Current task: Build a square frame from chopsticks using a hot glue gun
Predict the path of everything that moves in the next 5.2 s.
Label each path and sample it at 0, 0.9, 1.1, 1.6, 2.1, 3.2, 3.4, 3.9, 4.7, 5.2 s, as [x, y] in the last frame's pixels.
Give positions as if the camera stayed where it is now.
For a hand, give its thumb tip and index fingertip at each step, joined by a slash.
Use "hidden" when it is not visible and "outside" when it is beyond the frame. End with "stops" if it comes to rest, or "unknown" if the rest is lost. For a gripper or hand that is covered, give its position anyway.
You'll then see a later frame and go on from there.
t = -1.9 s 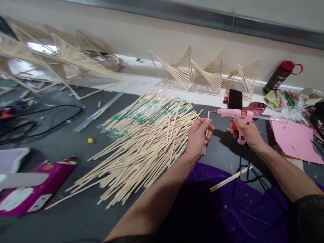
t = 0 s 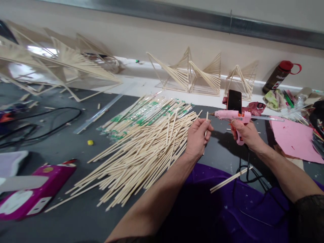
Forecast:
pink hot glue gun: [235, 117] [235, 117] [234, 118] [234, 118] [236, 117] [235, 118] [235, 118] [236, 117] [233, 118] [228, 120]
short wooden chopstick: [206, 134] [206, 134] [206, 134] [205, 134] [206, 134] [206, 133] [206, 134] [206, 134] [205, 133] [215, 136]
left hand: [213, 120]/[208, 124] [213, 120]/[208, 124] [212, 120]/[208, 124] [212, 120]/[208, 125] [212, 120]/[209, 124] [212, 121]/[209, 125] [212, 120]/[208, 125] [213, 120]/[210, 125] [212, 120]/[207, 124] [232, 135]/[226, 130]
right hand: [230, 120]/[233, 132] [230, 119]/[232, 131] [229, 120]/[232, 133] [229, 122]/[231, 132] [231, 120]/[229, 128] [230, 121]/[235, 135] [229, 121]/[235, 135] [230, 120]/[234, 134] [228, 123]/[228, 131] [227, 124]/[219, 128]

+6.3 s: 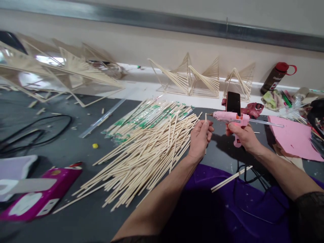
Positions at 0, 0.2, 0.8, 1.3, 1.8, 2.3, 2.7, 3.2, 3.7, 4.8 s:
short wooden chopstick: [206, 134] [206, 134] [205, 134] [205, 134] [206, 135] [206, 136] [204, 134] [204, 135] [210, 138] [205, 147]
left hand: [211, 120]/[211, 125] [211, 120]/[211, 125] [210, 120]/[210, 125] [211, 120]/[211, 125] [210, 120]/[211, 126] [211, 121]/[212, 126] [209, 119]/[210, 125] [208, 122]/[209, 126] [216, 125]/[216, 129] [208, 134]/[211, 136]

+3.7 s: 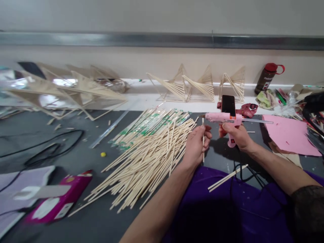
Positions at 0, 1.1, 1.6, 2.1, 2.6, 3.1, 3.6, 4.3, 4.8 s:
pink hot glue gun: [226, 119] [224, 125] [226, 126] [225, 130] stops
short wooden chopstick: [204, 140] [200, 149] stops
left hand: [208, 127]/[209, 131] [202, 136]/[206, 139] [205, 136]/[210, 139] [203, 137]/[208, 140] [204, 137]/[209, 139] stops
right hand: [219, 125]/[220, 133] [218, 131]/[220, 135] [221, 131]/[222, 138] [219, 135]/[224, 145] [219, 135]/[229, 146] stops

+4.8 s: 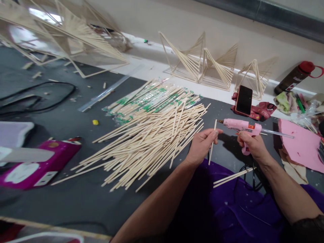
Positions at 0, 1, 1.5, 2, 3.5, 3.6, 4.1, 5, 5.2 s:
short wooden chopstick: [213, 142] [212, 141] [210, 139] stops
left hand: [219, 130]/[222, 133] [218, 129]/[223, 133] [215, 125]/[220, 129] [214, 123]/[219, 128] [217, 127]/[222, 131] stops
right hand: [237, 132]/[242, 145] [238, 132]/[239, 142] [237, 134]/[237, 144] [245, 130]/[235, 133] [241, 131]/[241, 144] [240, 131]/[241, 144] [241, 131]/[241, 144] [240, 130]/[240, 143] [237, 133]/[238, 144]

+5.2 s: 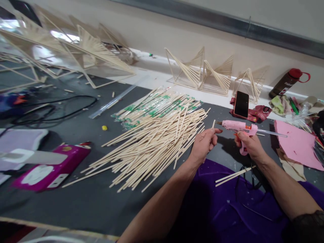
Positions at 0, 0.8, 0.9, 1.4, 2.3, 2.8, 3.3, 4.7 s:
pink hot glue gun: [242, 128] [242, 128] [243, 127] [242, 128] [242, 128] [242, 128] [242, 128] [237, 150]
left hand: [216, 128]/[221, 133] [216, 128]/[221, 133] [217, 128]/[222, 133] [216, 129]/[221, 132] [216, 128]/[221, 132] [217, 128]/[222, 134] [216, 128]/[221, 133] [212, 124]/[217, 127]
right hand: [236, 132]/[237, 144] [236, 130]/[238, 142] [237, 130]/[238, 142] [236, 131]/[238, 142] [236, 132]/[236, 142] [237, 131]/[237, 141] [236, 132]/[239, 144] [239, 151]/[242, 148]

